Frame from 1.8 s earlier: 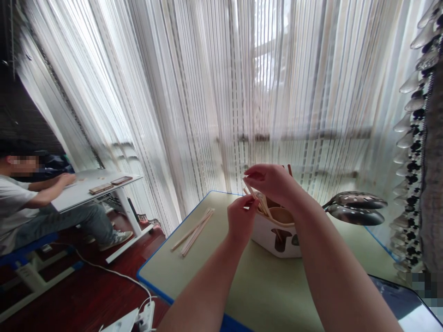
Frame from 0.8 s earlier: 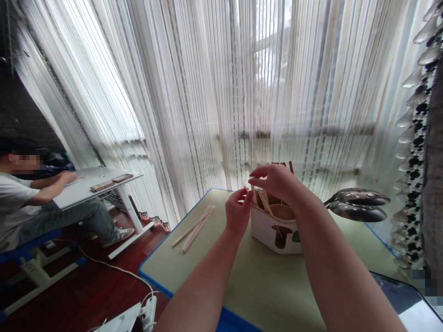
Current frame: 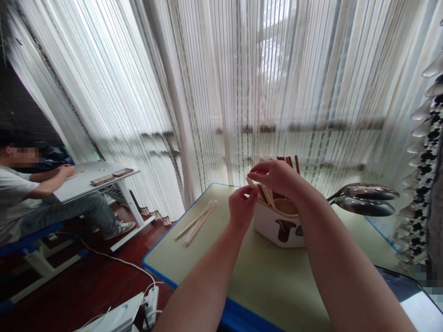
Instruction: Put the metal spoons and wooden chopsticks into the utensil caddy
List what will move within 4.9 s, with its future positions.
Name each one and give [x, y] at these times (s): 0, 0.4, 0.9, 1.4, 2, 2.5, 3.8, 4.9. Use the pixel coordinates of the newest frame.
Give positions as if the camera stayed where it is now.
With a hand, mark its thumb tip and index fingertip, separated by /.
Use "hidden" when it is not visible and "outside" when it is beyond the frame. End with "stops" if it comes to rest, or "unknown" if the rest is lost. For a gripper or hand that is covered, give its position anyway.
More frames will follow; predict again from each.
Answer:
wrapped pair of light wooden chopsticks: [194, 222] [194, 222] [194, 222] [194, 222] [194, 222] [194, 222] [185, 219] [201, 210]
left hand: [257, 188]/[258, 190] [257, 191]/[258, 193] [256, 189]/[257, 192] [255, 190]/[258, 193] [254, 191]/[253, 187] [192, 191]/[190, 187] [208, 201]/[208, 203] [221, 202]/[224, 201]
right hand: [251, 176]/[251, 177] [253, 182]/[249, 180] [253, 182]/[249, 180] [251, 172]/[253, 178] [254, 158]/[252, 164] [212, 194]/[208, 191] [221, 210]/[220, 205] [226, 199]/[227, 200]

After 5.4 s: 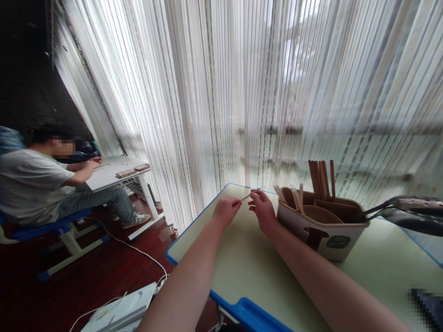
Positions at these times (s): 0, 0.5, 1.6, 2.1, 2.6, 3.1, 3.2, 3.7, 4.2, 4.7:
wrapped pair of light wooden chopsticks: [241, 201] [241, 193] [271, 187] [304, 159] [298, 173] [298, 169] [298, 168] [297, 180] [285, 190] [286, 193]
left hand: [241, 202]/[242, 203] [240, 198]/[242, 198] [263, 208]/[267, 210] [282, 190]/[284, 191] [283, 205]/[285, 201] [282, 203]/[281, 193] [282, 204]/[283, 193] [281, 201]/[286, 190] [276, 199]/[275, 188] [275, 200]/[277, 189]
right hand: [252, 191]/[251, 191] [251, 179]/[248, 178] [280, 167]/[276, 169] [312, 148]/[305, 146] [310, 154]/[302, 151] [301, 158]/[293, 157] [302, 159]/[294, 158] [297, 169]/[293, 171] [283, 183]/[278, 183] [285, 185]/[279, 181]

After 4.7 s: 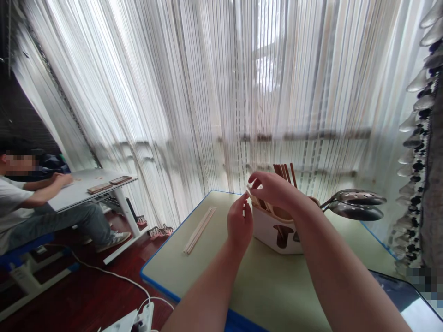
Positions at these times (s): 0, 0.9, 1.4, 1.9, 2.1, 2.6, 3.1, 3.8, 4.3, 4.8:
wrapped pair of light wooden chopsticks: [198, 231] [198, 231] [198, 231] [198, 231] [198, 231] [198, 231] hidden hidden [209, 206] [207, 222]
left hand: [247, 205]/[249, 194] [251, 209]/[250, 191] [249, 210]/[250, 192] [250, 210]/[249, 195] [248, 211]/[248, 196] [216, 205]/[217, 198] [202, 214]/[203, 212] [208, 216]/[209, 218] [210, 208]/[211, 209] [203, 203]/[204, 205]
right hand: [253, 190]/[249, 187] [252, 187]/[248, 188] [250, 189]/[247, 191] [248, 191]/[248, 191] [248, 190]/[248, 192] [223, 195]/[216, 191] [222, 222]/[218, 219] [227, 217]/[226, 213] stops

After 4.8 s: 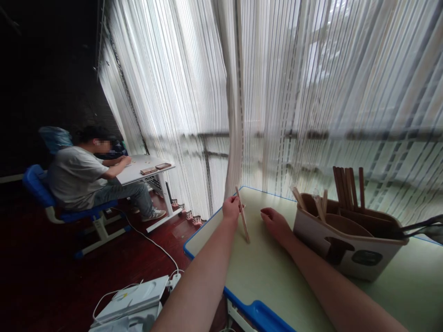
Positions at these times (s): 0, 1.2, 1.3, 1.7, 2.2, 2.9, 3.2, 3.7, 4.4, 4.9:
wrapped pair of light wooden chopsticks: [243, 215] [248, 197] [250, 196] [259, 191] [261, 196] [277, 193] [304, 183] [328, 182] [331, 186] [330, 197]
left hand: [239, 196]/[239, 197] [234, 197]/[228, 192] [236, 198]/[232, 193] [252, 199]/[253, 192] [259, 203]/[258, 201] [268, 208]/[267, 204] [281, 203]/[283, 202] [304, 202]/[302, 201] [292, 210]/[296, 195] [295, 211]/[296, 194]
right hand: [262, 213]/[260, 212] [265, 197]/[264, 197] [265, 196]/[264, 196] [271, 184]/[269, 183] [271, 190]/[266, 188] [292, 181]/[289, 179] [330, 166]/[330, 161] [365, 162]/[361, 154] [332, 165]/[323, 163] [319, 171]/[318, 172]

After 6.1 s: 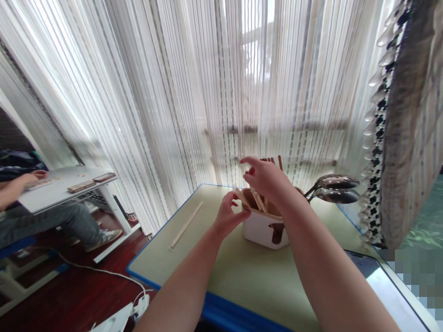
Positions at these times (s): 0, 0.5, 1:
right hand: [248, 175]/[242, 166] [239, 183]/[239, 178] [247, 184]/[240, 188]

